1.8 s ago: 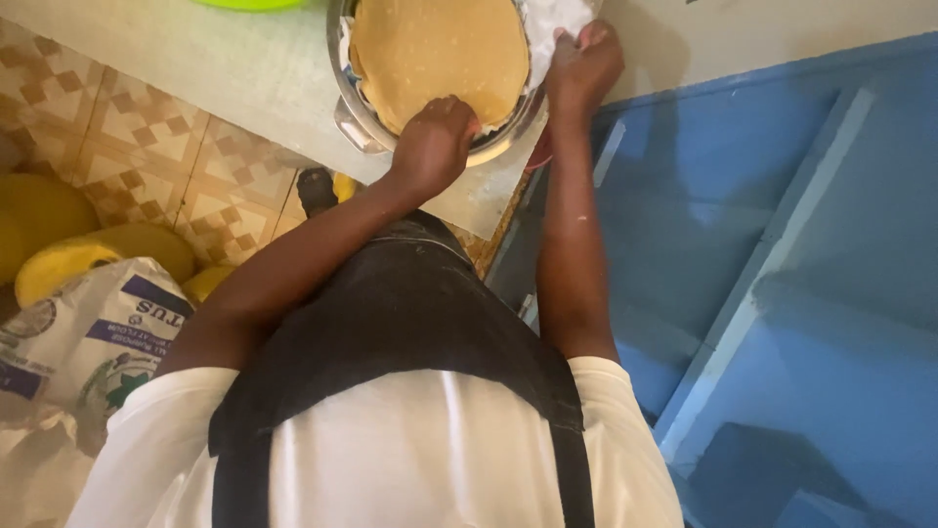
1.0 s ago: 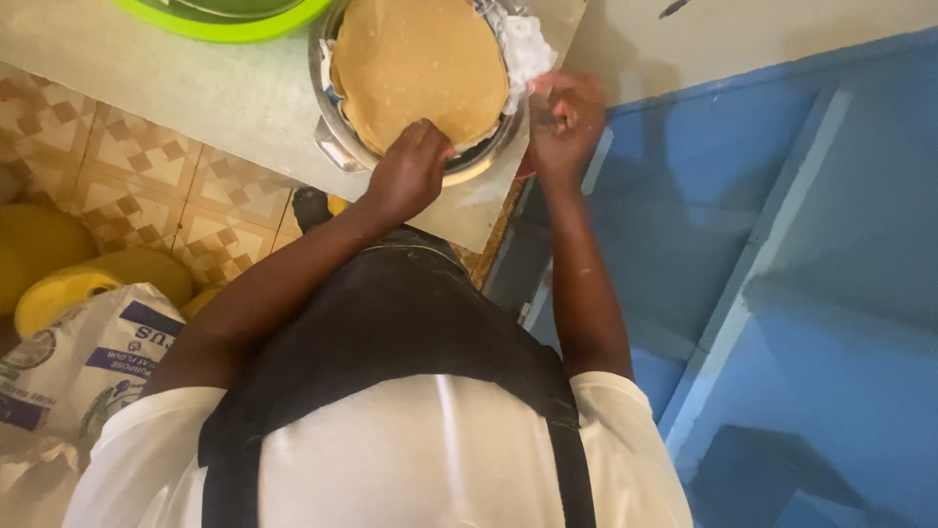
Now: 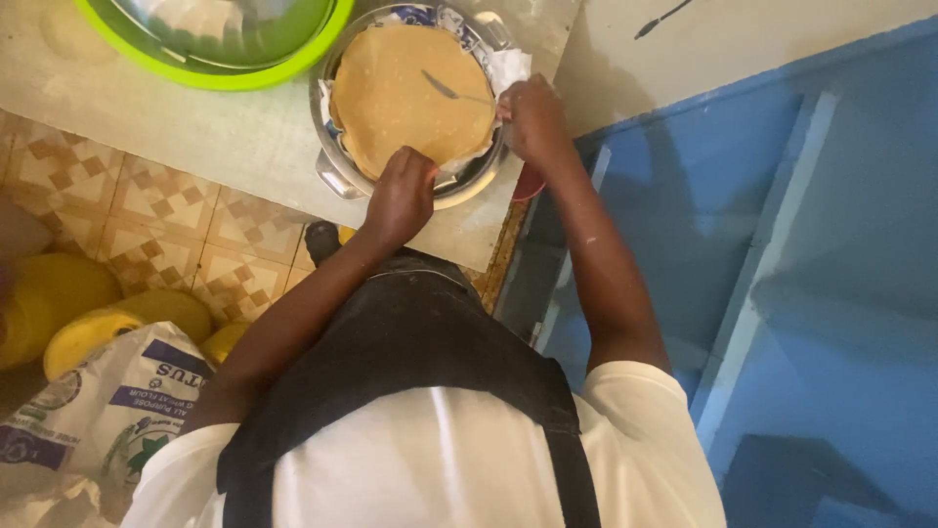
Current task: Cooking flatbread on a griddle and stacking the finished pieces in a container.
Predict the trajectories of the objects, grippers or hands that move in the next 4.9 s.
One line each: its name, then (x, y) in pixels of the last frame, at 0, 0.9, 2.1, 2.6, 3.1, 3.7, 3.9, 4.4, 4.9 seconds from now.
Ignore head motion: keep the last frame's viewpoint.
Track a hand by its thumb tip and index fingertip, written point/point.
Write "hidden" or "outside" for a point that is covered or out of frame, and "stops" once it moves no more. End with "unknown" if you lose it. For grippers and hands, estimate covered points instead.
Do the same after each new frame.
metal spoon: (462, 95) (466, 102) (468, 132) (481, 107) (477, 104) (482, 105) (477, 100) hidden hidden
left hand: (431, 168)/(433, 177) (433, 164)/(429, 167) (430, 164)/(427, 169) (430, 164)/(435, 174) (478, 161)/(463, 160) (476, 157)/(471, 130) (480, 147)/(468, 142) (492, 151)/(487, 149) (319, 95)/(311, 63)
right hand: (521, 112)/(511, 120) (498, 133)/(502, 118) (492, 134)/(495, 132) (523, 127)/(503, 124) (518, 114)/(508, 131) (524, 120)/(500, 129) (519, 121)/(514, 132) (500, 143)/(510, 148) (507, 99)/(529, 104)

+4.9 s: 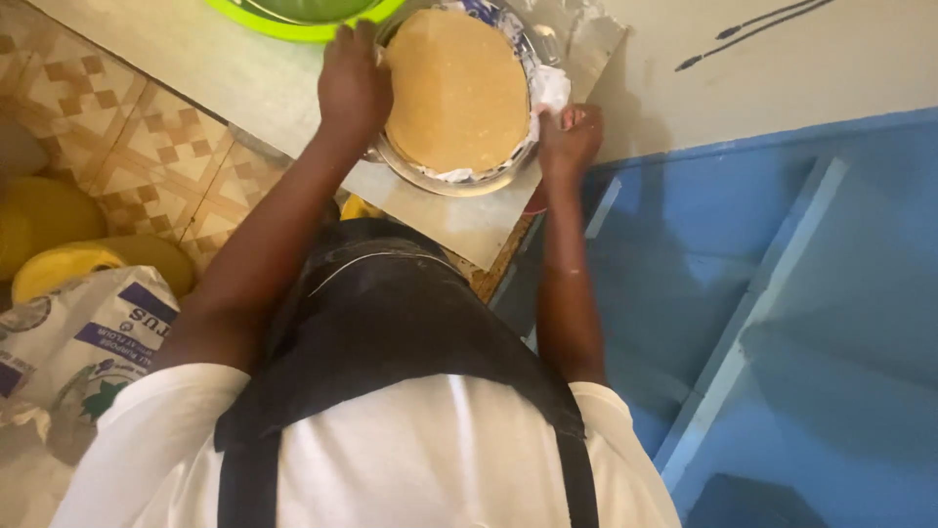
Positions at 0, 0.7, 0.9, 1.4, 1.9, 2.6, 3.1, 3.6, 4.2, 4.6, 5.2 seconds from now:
stack of flatbreads: (456, 91) (448, 108) (446, 120) (446, 119) (451, 119) (444, 117) (440, 119) (450, 111) stops
white and blue paper liner: (548, 89) (519, 34) (519, 34) (519, 34) (519, 34) (519, 34) (519, 34) (519, 34) (520, 34) (505, 43) (499, 77)
metal spoon: hidden hidden (420, 4) (438, 17) (456, 29) (447, 20) outside outside (569, 137) outside (590, 70)
left hand: (369, 70)/(368, 38) (398, 140)/(403, 148) (380, 82)/(382, 94) (394, 59)/(410, 40) (400, 52)/(408, 40) (397, 55)/(405, 51) (387, 47)/(393, 43) (394, 48)/(411, 42) (446, 120)/(450, 75) (447, 94)/(468, 39) outside
right hand: (544, 111)/(563, 120) (451, 19)/(460, 47) (430, 34)/(454, 53) (454, 56)/(467, 65) (445, 36)/(451, 42) (450, 31)/(463, 42) (436, 32)/(460, 27) (468, 31)/(460, 75) (560, 188)/(548, 182) (532, 30)/(528, 24) (554, 119)/(538, 104)

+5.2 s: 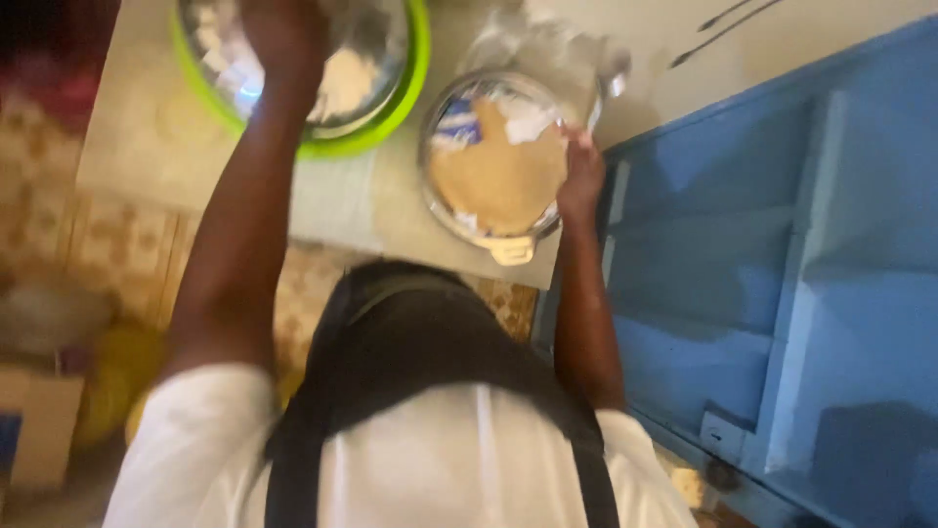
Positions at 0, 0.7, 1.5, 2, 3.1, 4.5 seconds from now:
metal spoon: (604, 91) (607, 200) (560, 136) (509, 129) (475, 102) (309, 107)
shiny steel lid: (298, 47) (519, 157) (519, 160) (518, 159) (534, 164) (534, 164)
green plastic basin: (302, 66) (302, 66) (302, 66) (302, 66) (302, 66) (305, 101)
left hand: outside (521, 138)/(509, 113) (503, 118)/(468, 86) unknown
right hand: (584, 141)/(564, 132) (584, 226)/(574, 227) (544, 165)/(545, 183) (516, 152)/(517, 170) (477, 142)/(480, 142) (437, 286)/(431, 275)

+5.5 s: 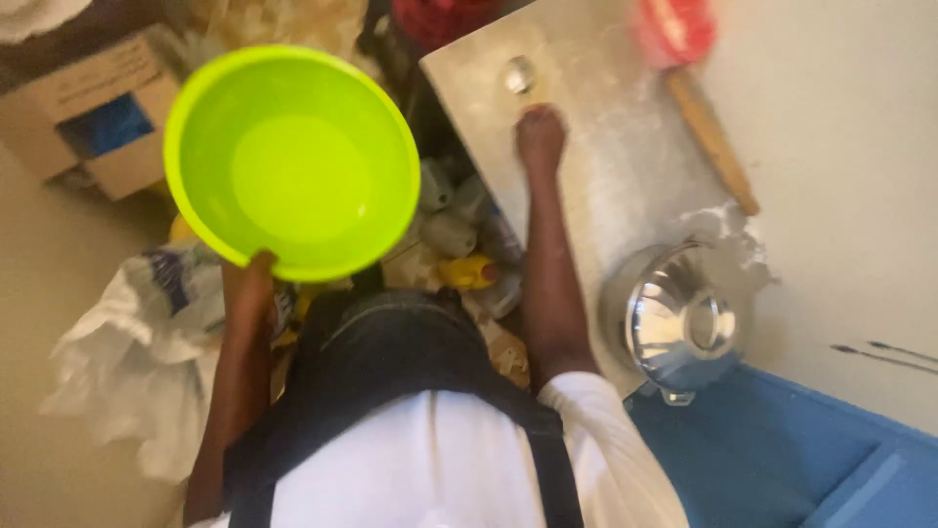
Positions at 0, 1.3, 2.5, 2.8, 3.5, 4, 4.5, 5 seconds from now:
metal spoon: (523, 91) outside outside outside hidden hidden hidden hidden
green plastic basin: (292, 161) outside outside stops
small clear plastic bowl: (519, 82) outside outside outside outside stops
left hand: (283, 239)/(252, 232) outside outside outside outside outside outside (411, 0)/(422, 17)
right hand: (530, 120)/(527, 124) outside outside outside outside (324, 71)/(327, 90) (353, 174)/(347, 181) (475, 216)/(487, 248)

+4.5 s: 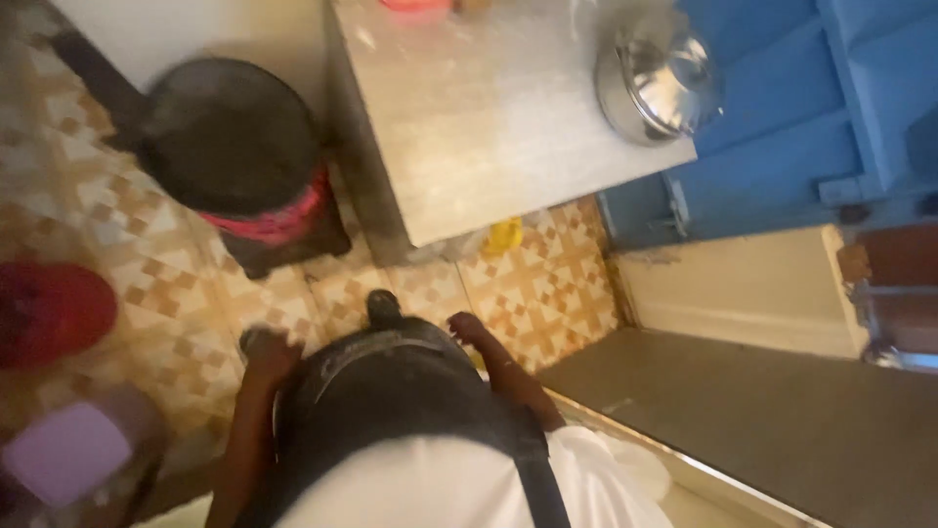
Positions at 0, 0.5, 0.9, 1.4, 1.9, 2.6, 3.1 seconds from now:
red bowl of flour: (415, 4) (415, 4) (415, 4) outside (335, 211) outside outside
wooden rolling pin: outside outside outside outside (519, 59) (58, 330) outside
left hand: (300, 348)/(290, 346) (416, 258)/(418, 249) (439, 143)/(433, 113) (389, 29)/(389, 34) (364, 264)/(357, 253) outside outside
right hand: (447, 321)/(447, 327) (542, 234)/(576, 232) (498, 148)/(516, 123) (476, 17)/(483, 19) (511, 125)/(534, 90) (210, 354)/(183, 321) outside

